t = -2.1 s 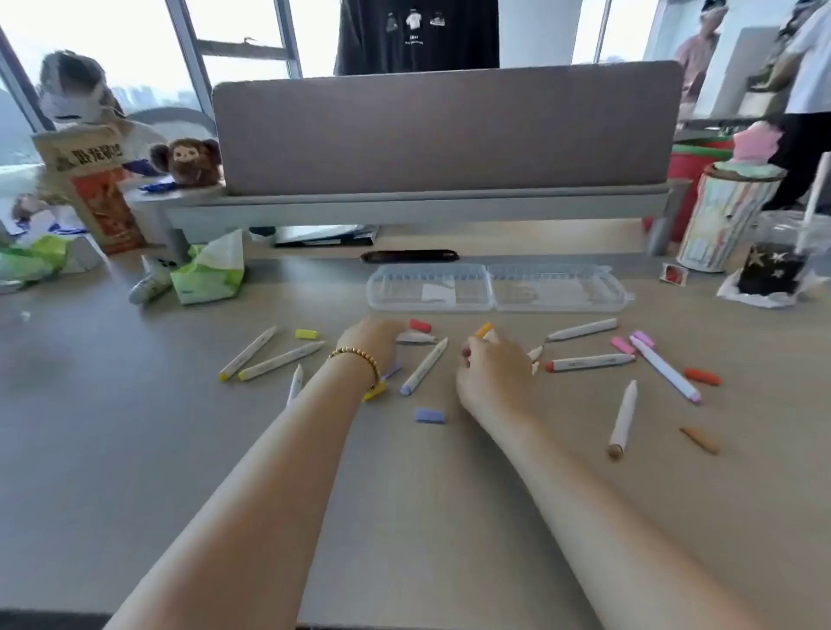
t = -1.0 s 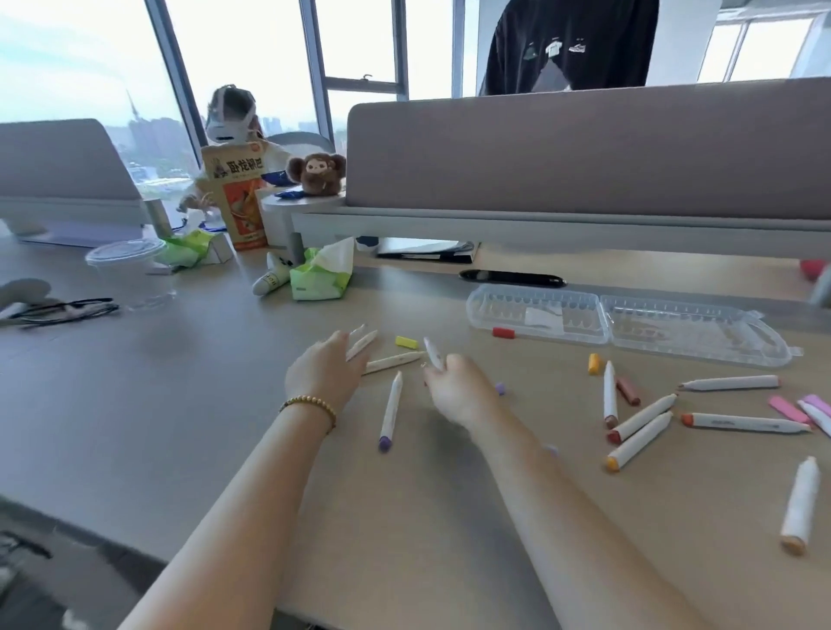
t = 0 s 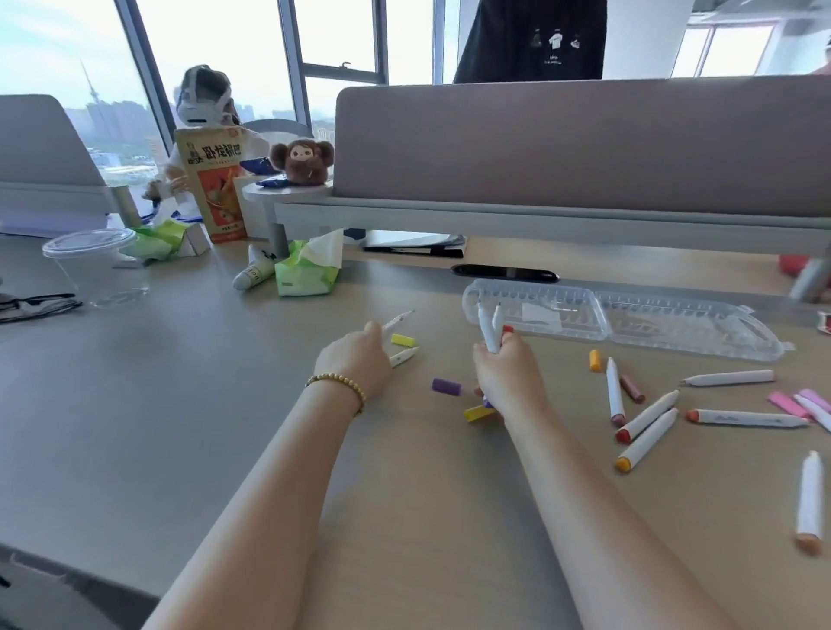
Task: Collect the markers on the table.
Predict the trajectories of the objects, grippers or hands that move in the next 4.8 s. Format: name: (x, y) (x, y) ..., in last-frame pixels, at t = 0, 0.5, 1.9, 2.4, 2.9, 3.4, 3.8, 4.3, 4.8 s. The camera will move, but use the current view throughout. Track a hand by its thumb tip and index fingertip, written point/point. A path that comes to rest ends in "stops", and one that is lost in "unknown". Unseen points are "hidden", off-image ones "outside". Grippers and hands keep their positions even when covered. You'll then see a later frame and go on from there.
lime-ended marker: (400, 357) hidden hidden hidden hidden hidden hidden (748, 433) hidden
purple-ended marker: (496, 333) (607, 328) hidden hidden hidden hidden hidden outside hidden
lavender-ended marker: (395, 322) (426, 285) hidden hidden hidden hidden hidden hidden hidden
periwinkle-ended marker: (487, 327) (599, 333) hidden hidden hidden hidden hidden hidden hidden
orange-ended marker: (647, 439) (647, 439) (647, 439) (630, 447) (656, 365) (683, 386) (707, 403) (739, 427) hidden
pink-ended marker: (728, 378) (728, 378) (728, 378) (707, 380) (811, 330) outside outside outside hidden
red-orange-ended marker: (747, 418) (747, 418) (747, 418) (747, 418) (747, 418) (781, 421) (762, 409) (737, 391) hidden
magenta-ended marker: (815, 412) (815, 412) (815, 412) (815, 412) (815, 412) (815, 412) (815, 412) (815, 412) outside
tan-ended marker: (810, 501) (810, 501) (810, 501) (810, 501) (810, 501) (810, 501) (810, 501) (810, 501) (792, 505)
left hand: (369, 345)/(371, 343) (433, 303)/(432, 334) (647, 386)/(632, 386) (668, 432)/(646, 422) (671, 343)/(686, 369) (776, 410)/(743, 394) (755, 428)/(730, 410) (778, 390)/(800, 405) (813, 478)/(770, 461)
right hand: (477, 343)/(477, 348) (603, 348)/(595, 352) (809, 365)/(798, 370) (746, 379)/(729, 362) (803, 323)/(789, 335) outside outside outside outside

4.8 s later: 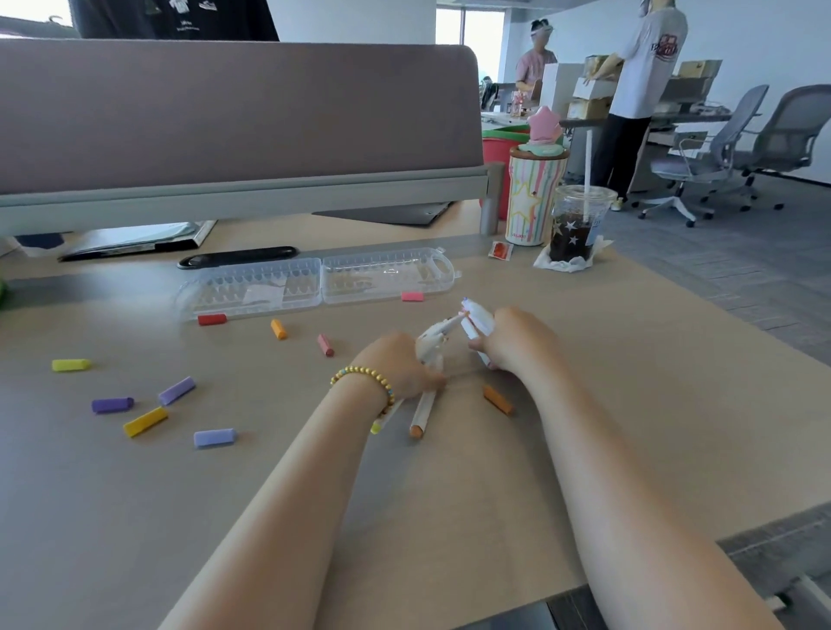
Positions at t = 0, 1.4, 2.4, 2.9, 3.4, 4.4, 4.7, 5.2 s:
lime-ended marker: hidden hidden hidden hidden (34, 444) (9, 446) stops
magenta-ended marker: (478, 344) hidden hidden hidden hidden (86, 423) stops
lime marker cap: (71, 364) (71, 364) (71, 364) (71, 364) (71, 364) (71, 364) (71, 364) (91, 359)
left hand: (443, 377)/(413, 375) (377, 314)/(373, 316) outside outside outside (10, 474)/(20, 411) outside/(22, 338) (78, 356)/(87, 347)
right hand: (472, 337)/(495, 333) (422, 312)/(416, 315) (16, 422)/(61, 390) (44, 405)/(95, 376) (15, 453)/(39, 416) (79, 438)/(92, 391) (122, 416)/(130, 397) (207, 324)/(195, 322)

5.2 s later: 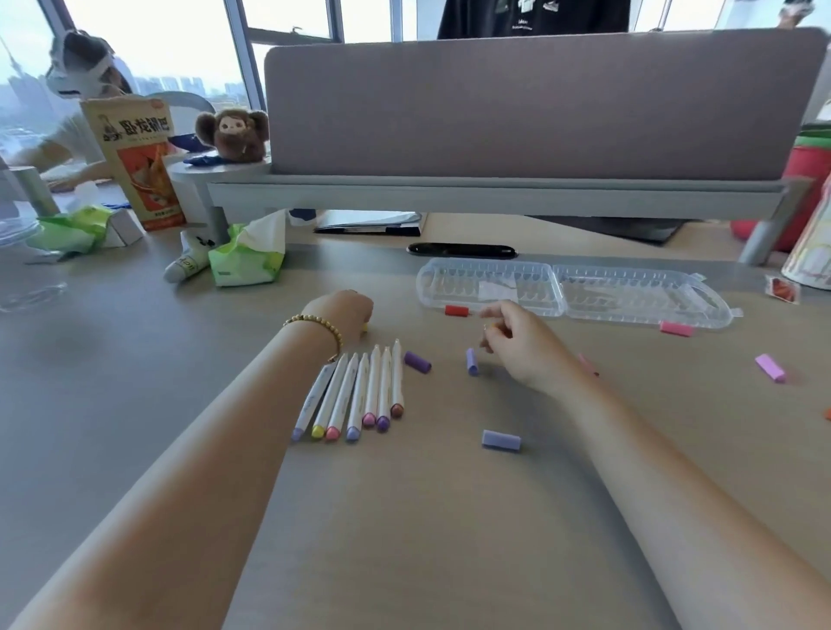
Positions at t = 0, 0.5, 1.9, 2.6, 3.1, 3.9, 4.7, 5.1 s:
lavender marker cap: (471, 360) (482, 358) hidden hidden hidden hidden outside outside
periwinkle marker cap: (501, 440) (501, 440) (501, 440) (503, 335) (485, 334) hidden hidden hidden
left hand: (357, 323)/(359, 315) (424, 361)/(421, 348) (526, 374)/(475, 394) (508, 353)/(515, 374) (482, 301)/(486, 313) (463, 306)/(452, 306) (727, 324)/(719, 346) (664, 323)/(666, 315)
right hand: (484, 320)/(470, 316) (480, 349)/(494, 349) (608, 334)/(616, 350) (608, 313)/(603, 333) (583, 306)/(574, 320) (534, 325)/(546, 334) outside (813, 405)/outside

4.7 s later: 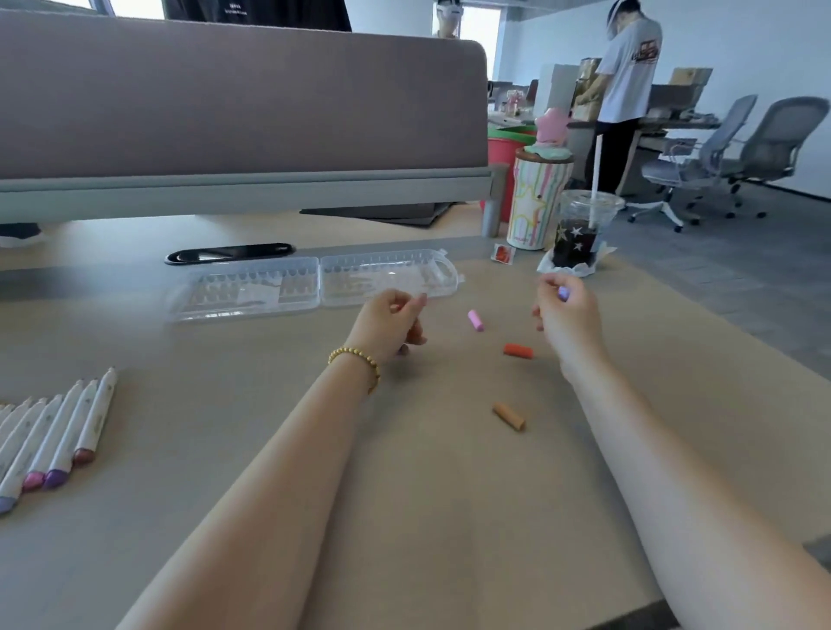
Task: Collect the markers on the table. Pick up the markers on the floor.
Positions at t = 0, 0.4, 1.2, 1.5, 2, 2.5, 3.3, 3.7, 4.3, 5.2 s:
yellow marker cap: hidden hidden hidden hidden hidden (565, 348) hidden hidden (135, 364) (135, 364)
lavender marker cap: (562, 292) (550, 300) (527, 313) hidden hidden hidden hidden hidden (124, 360) hidden
pink marker cap: (417, 301) (422, 301) (425, 300) (421, 291) (447, 323) (505, 402) hidden hidden (32, 383) (32, 383)
magenta marker cap: (475, 320) (475, 320) (475, 320) (475, 320) (504, 325) (551, 324) hidden hidden hidden hidden
red-orange marker cap: (518, 351) (519, 335) (522, 304) (495, 299) (513, 305) (563, 333) (138, 290) (79, 323) (78, 364) hidden
left hand: (422, 292)/(420, 312) (394, 298)/(401, 290) (422, 289)/(410, 288) (420, 281)/(422, 294) (477, 324)/(490, 313) (523, 399)/(496, 389) (17, 278)/(12, 314) (69, 348)/(59, 350) (36, 339)/(74, 341) (222, 356)/(225, 349)
right hand: (542, 286)/(534, 286) (493, 345)/(517, 333) (505, 307)/(513, 320) (485, 302)/(491, 304) (501, 310)/(501, 328) (542, 323)/(548, 324) (120, 291)/(122, 301) (64, 334)/(83, 330) (119, 338)/(84, 337) (339, 376)/(329, 376)

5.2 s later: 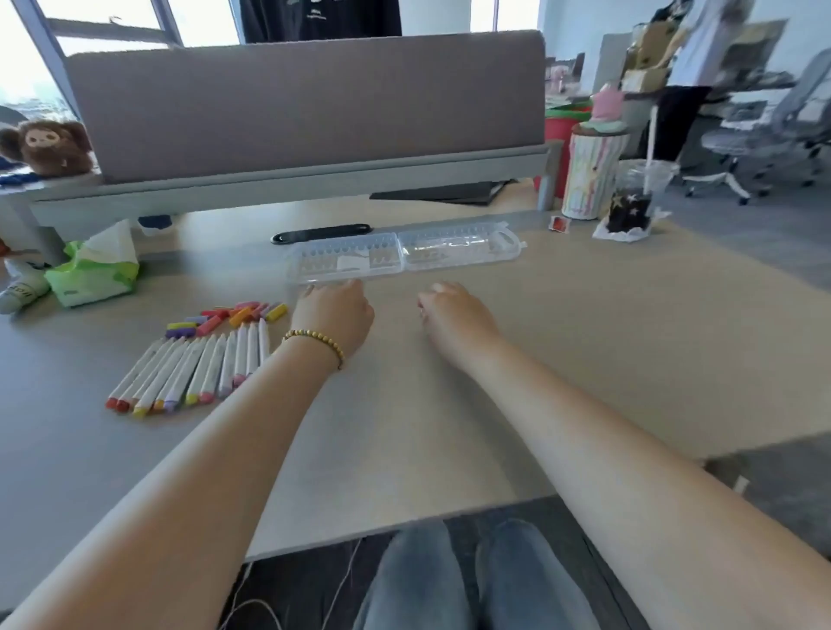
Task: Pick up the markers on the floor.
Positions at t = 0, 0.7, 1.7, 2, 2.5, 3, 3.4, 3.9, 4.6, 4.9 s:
left hand: (352, 296)/(349, 294) outside outside outside outside outside outside outside outside outside
right hand: (436, 311)/(427, 314) outside outside outside outside outside outside outside outside outside

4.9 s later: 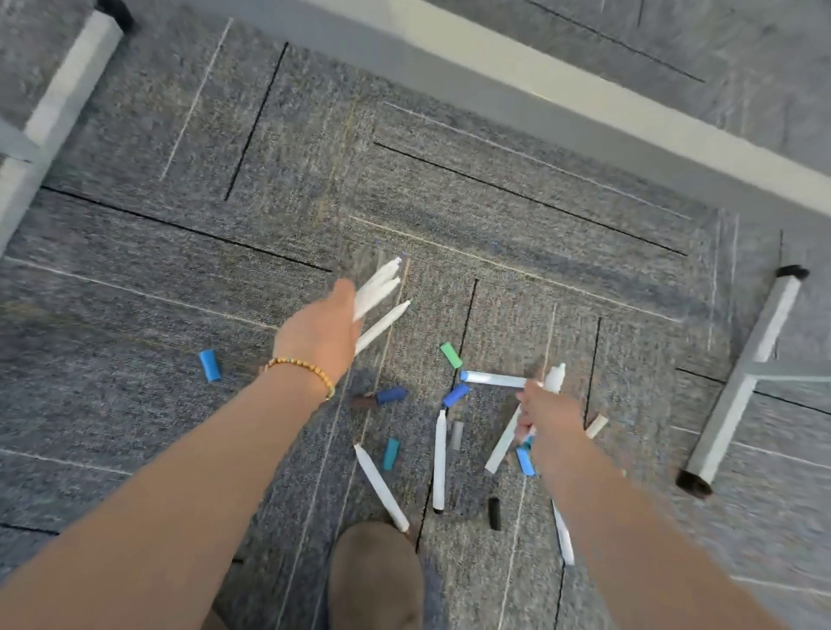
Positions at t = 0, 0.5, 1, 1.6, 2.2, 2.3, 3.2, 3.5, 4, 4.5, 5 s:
white marker: (377, 288) (389, 318) (344, 395) (367, 443) (359, 419) (406, 415) (495, 387) (476, 427) (460, 418) hidden hidden
blue-ended marker: (548, 394) (530, 356) (495, 430) (448, 480) (552, 510) (658, 519) (605, 443) (626, 498) (619, 494) hidden hidden
green-ended marker: (382, 326) (393, 325) hidden hidden (386, 479) (435, 475) (486, 472) (500, 472) (481, 472) hidden hidden
white marker: (380, 487) (380, 487) (380, 487) (373, 453) hidden hidden hidden hidden hidden hidden hidden
black-ended marker: (440, 460) (440, 460) (440, 460) (409, 448) (479, 421) (573, 426) hidden hidden hidden hidden hidden
grey-ended marker: (504, 439) (504, 439) (504, 439) (504, 439) (504, 439) (504, 439) (492, 423) (488, 418) (474, 409) hidden hidden
mint-ended marker: (556, 455) (556, 455) (556, 455) (556, 455) (556, 455) (556, 458) (561, 486) (589, 554) hidden hidden hidden
white marker: (564, 535) (564, 535) (564, 535) (564, 535) (564, 535) (564, 535) (564, 535) (564, 517) (535, 436) hidden hidden
left hand: (357, 313)/(346, 299) (377, 342)/(359, 337) (364, 421)/(340, 428) (375, 476)/(355, 477) (388, 417)/(393, 413) (437, 411)/(440, 406) (501, 416)/(479, 412) (497, 410)/(503, 416) (482, 405)/(485, 401) unknown
right hand: (524, 382)/(517, 394) (498, 361)/(498, 373) (474, 398)/(483, 401) (425, 444)/(451, 432) (469, 420)/(467, 430) (551, 410)/(550, 426) (547, 434)/(554, 433) (553, 489)/(566, 475) (521, 411)/(519, 407) unknown

